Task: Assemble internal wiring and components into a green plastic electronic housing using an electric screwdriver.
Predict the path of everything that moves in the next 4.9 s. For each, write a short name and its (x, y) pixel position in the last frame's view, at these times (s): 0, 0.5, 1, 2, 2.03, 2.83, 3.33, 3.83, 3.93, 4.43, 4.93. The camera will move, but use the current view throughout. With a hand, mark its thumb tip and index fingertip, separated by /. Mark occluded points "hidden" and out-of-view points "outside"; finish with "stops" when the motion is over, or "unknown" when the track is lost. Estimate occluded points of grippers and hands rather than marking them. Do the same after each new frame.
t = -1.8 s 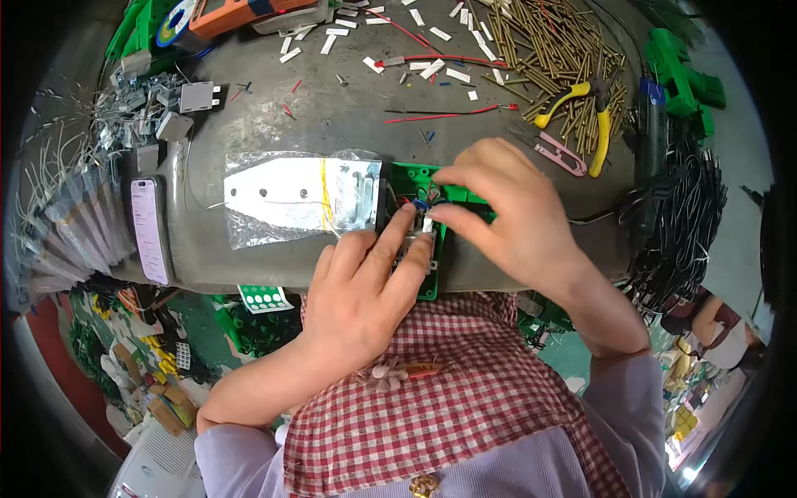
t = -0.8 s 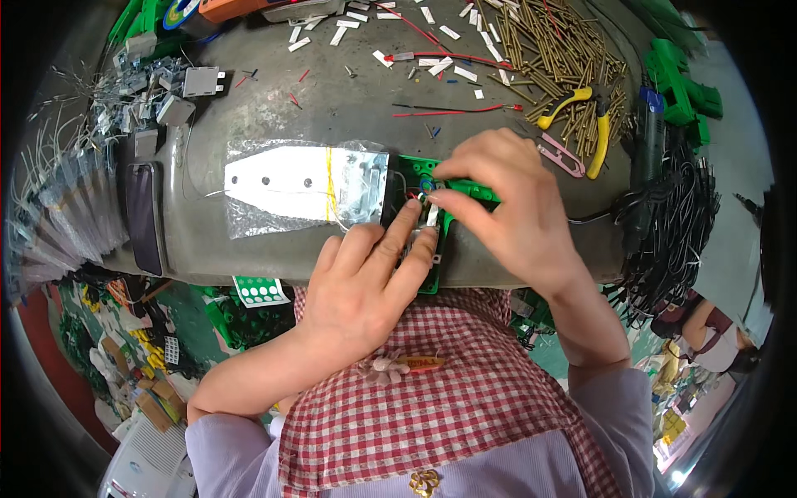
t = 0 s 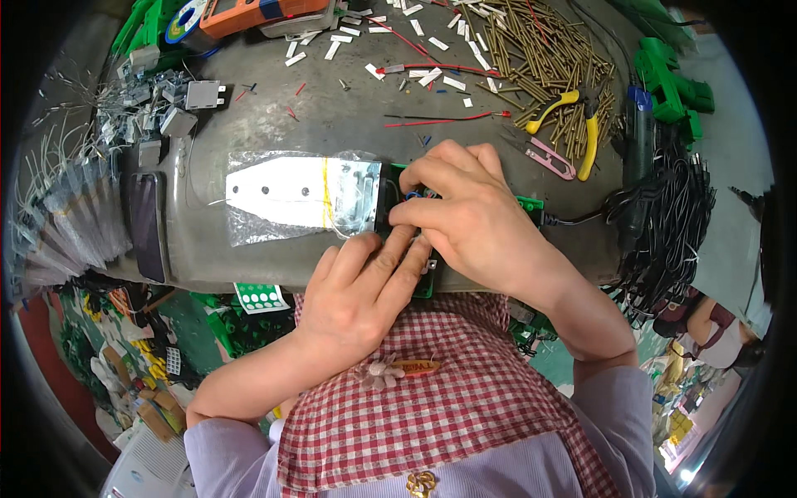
green plastic housing cover: hidden hidden (683, 88) (717, 119) (719, 124) (547, 110) (622, 268) (603, 242) (630, 243) (605, 224) (438, 224)
left hand: (400, 276)/(417, 239) (391, 278)/(415, 240) (384, 277)/(404, 241) (373, 277)/(391, 240) (373, 278)/(391, 239) (388, 271)/(411, 232) (390, 274)/(410, 234) (399, 273)/(417, 236) (393, 271)/(410, 232) (400, 275)/(386, 208) (377, 295)/(380, 188)
right hand: (426, 231)/(404, 217) (437, 228)/(427, 206) (663, 81)/(663, 82) (725, 116)/(730, 120) (725, 107)/(730, 110) (575, 109)/(577, 76) (598, 247)/(589, 185) (552, 228)/(554, 167) (577, 223)/(579, 167) (576, 207)/(568, 161) (478, 221)/(478, 177)

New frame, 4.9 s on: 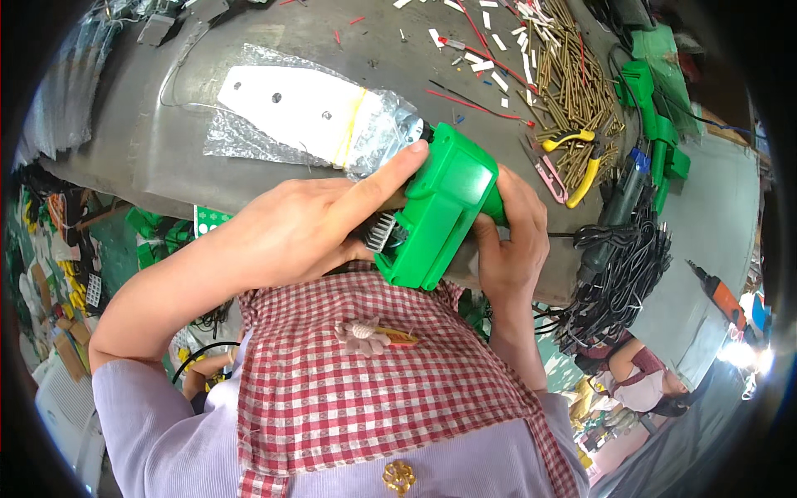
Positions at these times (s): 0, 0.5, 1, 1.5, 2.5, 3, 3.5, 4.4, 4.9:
green plastic housing cover: (446, 202) (435, 187) (434, 189) (470, 177) (440, 176) stops
left hand: (354, 259)/(410, 146) (370, 256)/(403, 137) (400, 254)/(448, 114) (459, 210)/(478, 122) (395, 60)/(408, 49) (385, 32)/(406, 22) (351, 287)/(383, 268) (452, 199)/(449, 158) (474, 209)/(456, 175)
right hand: (474, 213)/(495, 172) (405, 221)/(461, 117) (409, 209)/(465, 118) (515, 206)/(550, 135) (455, 80)/(455, 73) (435, 285)/(441, 263) (507, 205)/(506, 147) (631, 7)/(634, 4) outside

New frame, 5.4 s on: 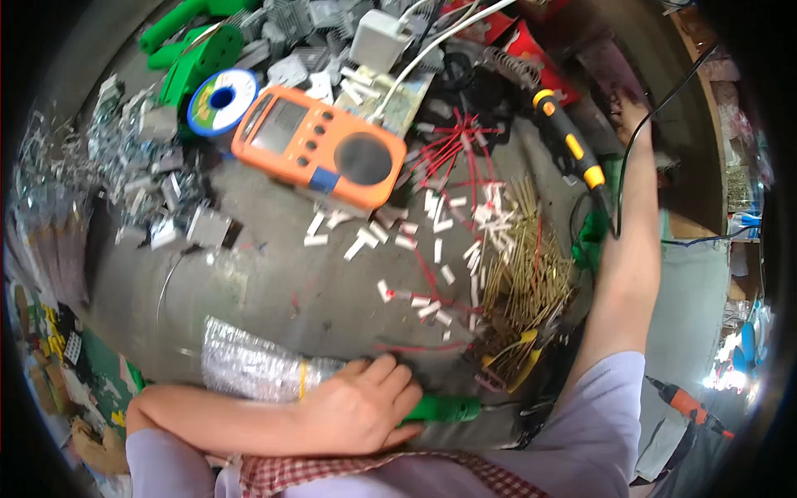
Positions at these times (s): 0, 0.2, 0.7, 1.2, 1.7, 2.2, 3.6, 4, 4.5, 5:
handful of small silver screws: hidden hidden (401, 301) (384, 302) stops
left hand: (414, 429)/(408, 394) (413, 416)/(412, 384) (273, 284)/(275, 267) (342, 269)/(348, 254) (327, 269)/(331, 254) (323, 266)/(342, 257) (443, 390)/(456, 380) (456, 330)/(477, 325) (406, 337)/(430, 327) (389, 343)/(429, 334)
right hand: (615, 86)/(612, 87) (600, 150)/(589, 152) (377, 303)/(377, 291) (389, 280)/(380, 258) (410, 339)/(406, 333) (418, 357)/(418, 343) (440, 412)/(453, 408) (496, 391)/(501, 382) (496, 388)/(519, 378) (408, 422)/(417, 413)

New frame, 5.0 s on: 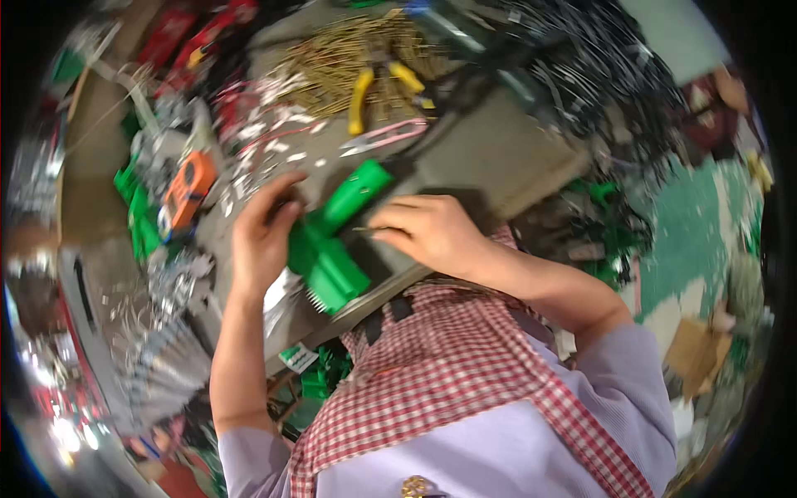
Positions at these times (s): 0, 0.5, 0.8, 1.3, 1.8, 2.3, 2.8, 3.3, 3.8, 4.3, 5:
green plastic housing cover: (324, 249) (324, 249) (324, 249) (324, 249) (324, 249) (324, 249) (324, 249) (324, 249) (324, 249) (324, 249) (343, 255)
long brass screw: (364, 229) (332, 240) hidden hidden hidden hidden hidden hidden hidden hidden hidden
dark electric screwdriver with blue cap: (479, 52) (479, 52) (479, 52) (479, 52) (479, 52) outside (342, 55) (271, 138) (288, 181) (285, 232) (255, 366)
left hand: (291, 210)/(297, 178) (301, 204)/(309, 172) (323, 207)/(330, 183) (321, 210)/(325, 194) (350, 228)/(336, 190) (378, 231)/(363, 192) (385, 230)/(370, 193) (390, 231)/(377, 205) (399, 227)/(382, 199) (396, 227)/(382, 193) (358, 224)/(330, 170)
right hand: (376, 242)/(373, 228) (350, 245)/(346, 234) (349, 238)/(348, 232) (341, 255)/(334, 245) (489, 56)/(492, 26) outside (333, 89)/(334, 20) (296, 217)/(287, 81) (318, 233)/(313, 79) (335, 277)/(290, 122) (336, 382)/(251, 301)

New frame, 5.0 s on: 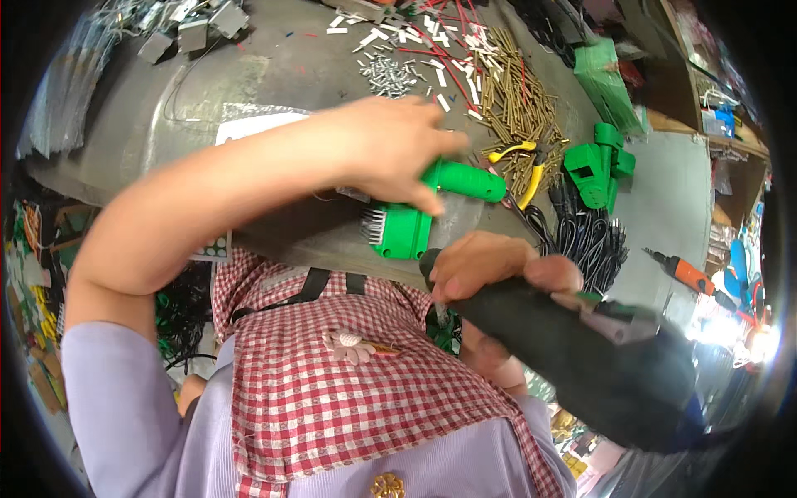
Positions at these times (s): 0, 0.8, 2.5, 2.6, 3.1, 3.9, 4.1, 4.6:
green housing base with wrapped heating plate and cord: (349, 193) (337, 199) (265, 158) (275, 156) (355, 193) (351, 197) (360, 191) (362, 188)
green plastic housing cover: (413, 218) (392, 198) (393, 236) (398, 227) (397, 220) (390, 221) (397, 217) (399, 219)
dark electric screwdriver with blue cap: (573, 349) (408, 419) (603, 68) (615, 176) (544, 215) (546, 204) (536, 200) (535, 202)
left hand: (427, 203)/(454, 146) (368, 207)/(428, 148) (352, 238)/(390, 220) (346, 237)/(386, 205) (349, 230)/(345, 175) (352, 241)/(371, 120) (354, 248)/(381, 121) (353, 257)/(381, 119)
right hand: (482, 375)/(542, 260) (437, 385)/(512, 246) (525, 225)/(559, 95) (613, 238)/(619, 136) (586, 224)/(569, 197) (575, 219)/(564, 195) (578, 220)/(564, 196) (583, 222)/(567, 195)

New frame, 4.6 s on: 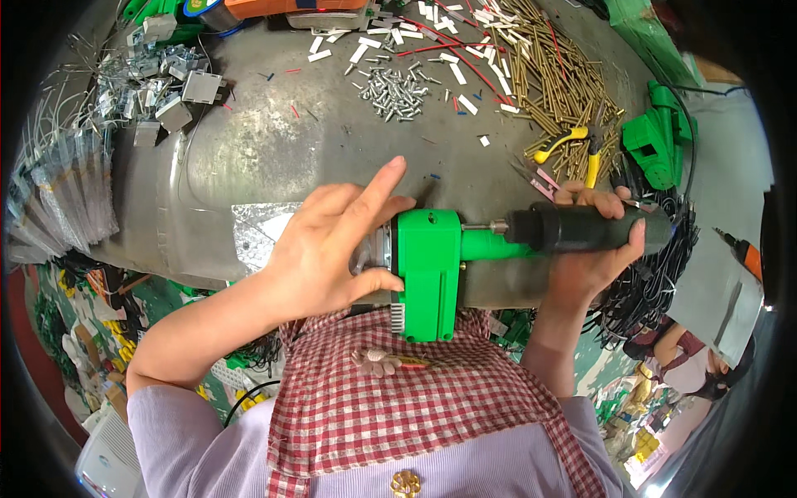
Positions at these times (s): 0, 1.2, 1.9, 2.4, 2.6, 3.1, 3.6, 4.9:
green housing base with wrapped heating plate and cord: (380, 247) (382, 249) (369, 245) (509, 240) (141, 380) (175, 327) hidden hidden
green plastic housing cover: (433, 259) (432, 257) (427, 255) (483, 285) (168, 397) (176, 324) hidden hidden
dark electric screwdriver with blue cap: (583, 229) (575, 267) (672, 246) (671, 232) stops
black plastic ring: hidden hidden hidden hidden hidden hidden (595, 18) (448, 205)
left hand: (395, 296)/(391, 156) (386, 287)/(409, 173) (386, 281)/(410, 202) (466, 239)/(554, 157) (74, 348)/(24, 200) (111, 350)/(120, 353) (197, 303)/(191, 296) (56, 192)/(44, 196)
right hand: (645, 226)/(627, 190) (634, 274)/(622, 235) (690, 225)/(668, 211) (641, 242)/(644, 227) (599, 107)/(592, 92) outside (587, 21)/(589, 1) (453, 245)/(441, 220)

